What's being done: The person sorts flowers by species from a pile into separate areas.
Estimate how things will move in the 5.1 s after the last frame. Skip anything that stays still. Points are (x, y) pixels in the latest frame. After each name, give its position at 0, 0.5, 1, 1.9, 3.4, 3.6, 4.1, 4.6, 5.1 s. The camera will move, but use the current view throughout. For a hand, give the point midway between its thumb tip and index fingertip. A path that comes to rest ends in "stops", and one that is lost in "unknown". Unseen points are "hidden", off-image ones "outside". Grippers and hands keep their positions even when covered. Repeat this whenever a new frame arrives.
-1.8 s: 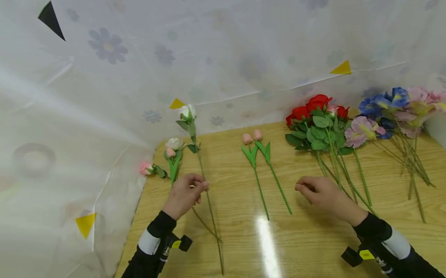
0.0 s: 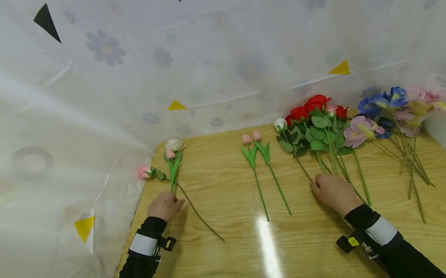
pink tulip: (173, 171) (172, 172) (172, 172) (187, 156) (266, 163) stops
white rose with round leaves: (177, 165) (177, 165) (177, 165) (177, 165) (177, 165) (177, 165) (177, 171) (174, 169) (204, 160)
left hand: (183, 207) (185, 209) (176, 205) (191, 189) (196, 190) (181, 194) (175, 208) (177, 197) (213, 187)
right hand: (317, 189) (318, 187) (313, 189) (298, 190) (279, 197) (279, 197) (277, 198) (280, 195) (260, 203)

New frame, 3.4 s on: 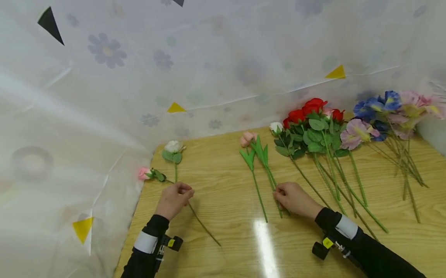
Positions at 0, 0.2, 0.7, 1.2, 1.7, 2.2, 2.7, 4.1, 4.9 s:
white rose with round leaves: (176, 171) (176, 171) (176, 171) (174, 169) (204, 159) (240, 154) (281, 156) (294, 160) (286, 163)
pink rose: (173, 183) (173, 183) (173, 183) (173, 183) (173, 183) (173, 183) (173, 183) (174, 185) (196, 170)
left hand: (195, 191) (179, 195) (173, 209) (176, 198) (212, 188) (253, 191) (217, 187) (185, 199) (202, 182)
right hand: (277, 198) (277, 198) (275, 199) (278, 196) (258, 204) (255, 209) (293, 191) (323, 194) (299, 193)

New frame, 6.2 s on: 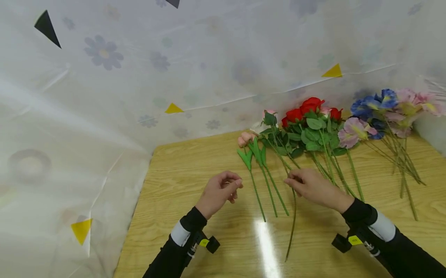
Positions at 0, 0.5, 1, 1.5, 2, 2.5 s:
pink rose: (284, 164) (303, 155) (309, 157) stops
left hand: (243, 181) (221, 184) (215, 185) (210, 186) (252, 192) (279, 206)
right hand: (291, 186) (311, 175) (317, 179) (322, 180) (323, 190) (315, 196)

